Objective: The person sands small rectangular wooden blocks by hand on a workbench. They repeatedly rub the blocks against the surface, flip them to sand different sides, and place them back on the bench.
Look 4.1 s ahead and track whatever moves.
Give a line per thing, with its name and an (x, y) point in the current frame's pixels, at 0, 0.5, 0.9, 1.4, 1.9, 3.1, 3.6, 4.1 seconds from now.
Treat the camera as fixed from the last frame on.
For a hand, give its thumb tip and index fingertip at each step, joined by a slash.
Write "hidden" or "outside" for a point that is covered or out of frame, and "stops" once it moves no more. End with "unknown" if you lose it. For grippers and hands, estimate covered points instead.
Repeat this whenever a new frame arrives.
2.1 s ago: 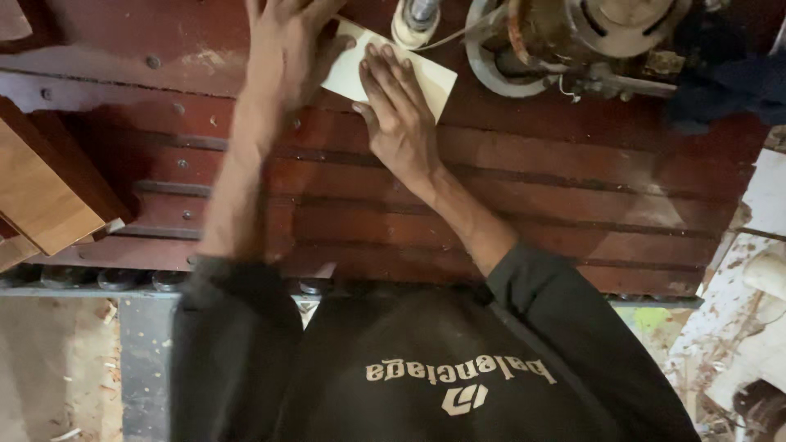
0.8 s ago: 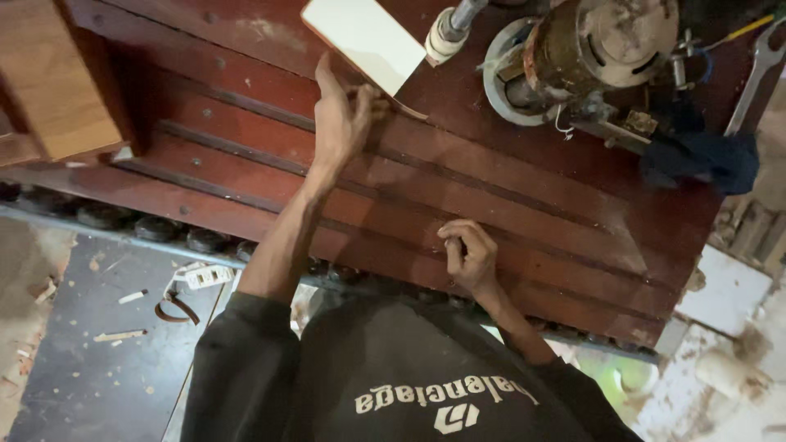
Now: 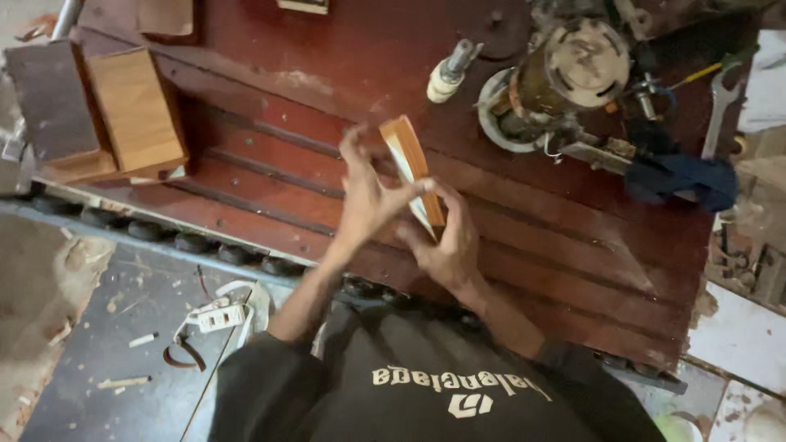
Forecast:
white-faced wooden block with orange edges: (413, 176) (350, 200) (371, 235) (401, 207) (379, 225) (366, 228) (370, 244) (371, 239)
left hand: (424, 176)/(354, 118) (450, 234)/(456, 145) (374, 189)/(421, 146) (405, 311)/(395, 265) (316, 152)/(363, 119) (366, 239)/(366, 217) (377, 236)/(355, 214) (382, 239)/(353, 215)
right hand: (410, 221)/(442, 190) (386, 239)/(400, 224) (387, 241)/(387, 217) (403, 217)/(419, 191) (383, 226)/(403, 211) (389, 240)/(393, 227) (381, 241)/(377, 210) (381, 211)/(397, 213)

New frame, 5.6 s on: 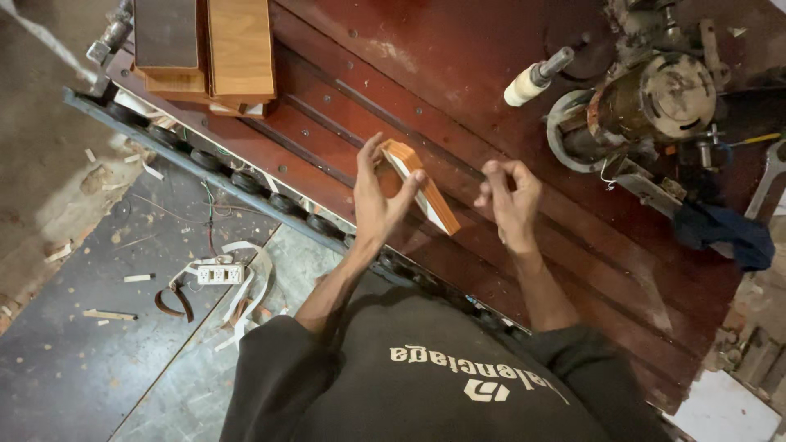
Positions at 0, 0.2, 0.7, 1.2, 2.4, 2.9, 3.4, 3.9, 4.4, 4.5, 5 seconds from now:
white-faced wooden block with orange edges: (420, 187) (415, 179) (430, 179) (430, 179) (429, 332) (437, 296) (456, 285) (474, 251) (472, 256) (475, 257) (462, 198)
left hand: (419, 172)/(381, 135) (404, 163)/(373, 134) (345, 125)/(352, 64) (439, 135)/(429, 60) (434, 327)/(454, 279) (419, 275)/(427, 278) (418, 276)/(419, 276) (442, 357)/(423, 219) (447, 287)/(444, 238) (443, 259)/(440, 241) (439, 202)/(427, 163)
right hand: (496, 166)/(492, 174) (527, 167)/(512, 196) (549, 179)/(526, 201) (466, 243)/(473, 215) (486, 276)/(472, 270) (461, 322)/(465, 286) (493, 288)/(483, 250) (474, 242)/(487, 214) (465, 253)/(473, 221) (462, 254)/(470, 221) (462, 209)/(472, 190)

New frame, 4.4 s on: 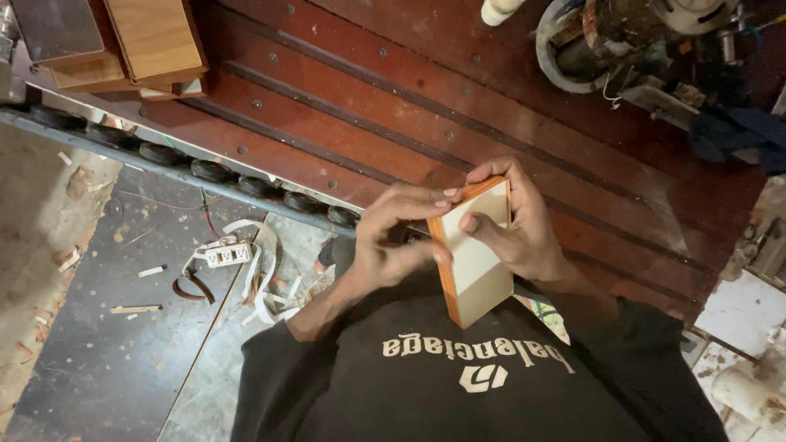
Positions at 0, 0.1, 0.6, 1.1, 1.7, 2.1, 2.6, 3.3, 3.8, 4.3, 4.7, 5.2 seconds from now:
white-faced wooden block with orange edges: (473, 250) (477, 251) (455, 168) (443, 167) (429, 166) (425, 171) (374, 148) (442, 167) (385, 149) (379, 149) (346, 132) (385, 147)
left hand: (452, 261)/(443, 207) (444, 231)/(439, 211) (433, 165)/(413, 120) (444, 168)/(451, 135) (383, 139)/(375, 101) (457, 102)/(428, 1) (542, 240)/(583, 154) (497, 130)/(492, 60) (587, 256)/(630, 123) (413, 76)/(389, 28) (489, 184)/(479, 127) (567, 222)/(594, 89)
right hand: (469, 221)/(475, 180) (465, 222)/(472, 179) (462, 165)/(471, 141) (363, 189)/(344, 59) (443, 176)/(466, 138) (426, 175)/(458, 157) (414, 193)/(429, 168) (434, 164)/(448, 141) (409, 161)/(429, 144) (390, 170)/(415, 160) (401, 186)/(416, 161) (411, 172)/(432, 148)

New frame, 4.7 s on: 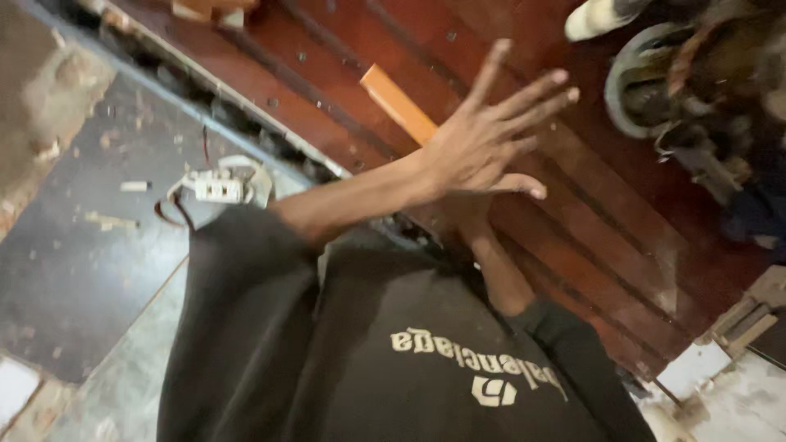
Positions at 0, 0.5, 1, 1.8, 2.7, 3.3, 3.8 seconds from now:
white-faced wooden block with orange edges: (403, 108) (431, 133) (487, 173) (427, 161) (462, 165) (421, 125) (465, 224)
left hand: (526, 194)/(526, 136) (622, 246)/(678, 117) (453, 132)/(462, 125) (563, 231)/(596, 141) (547, 172)/(555, 111) (548, 207)/(575, 147) (426, 224)/(453, 157)
right hand: (431, 178)/(450, 156) (443, 166)/(469, 147) (511, 206)/(518, 179) (440, 193)/(462, 172) (442, 182)/(465, 165) (444, 182)/(462, 163) (456, 198)/(449, 165)

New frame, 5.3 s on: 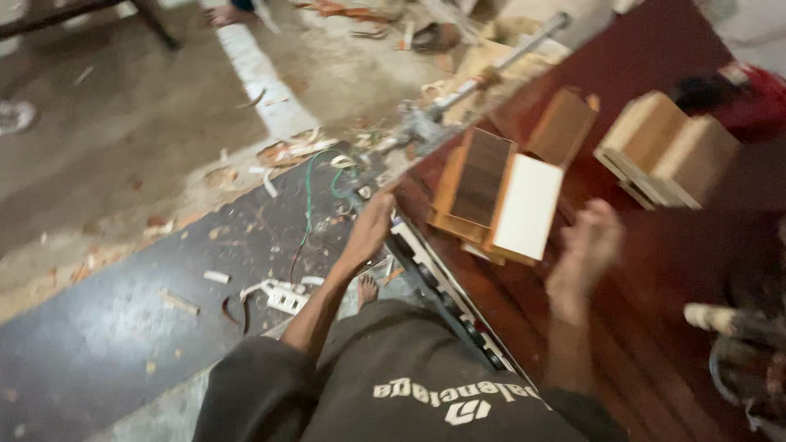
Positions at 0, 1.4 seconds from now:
left hand: (387, 200)/(397, 184) (270, 343)/(265, 330)
right hand: (588, 214)/(595, 207) (359, 235)/(356, 236)

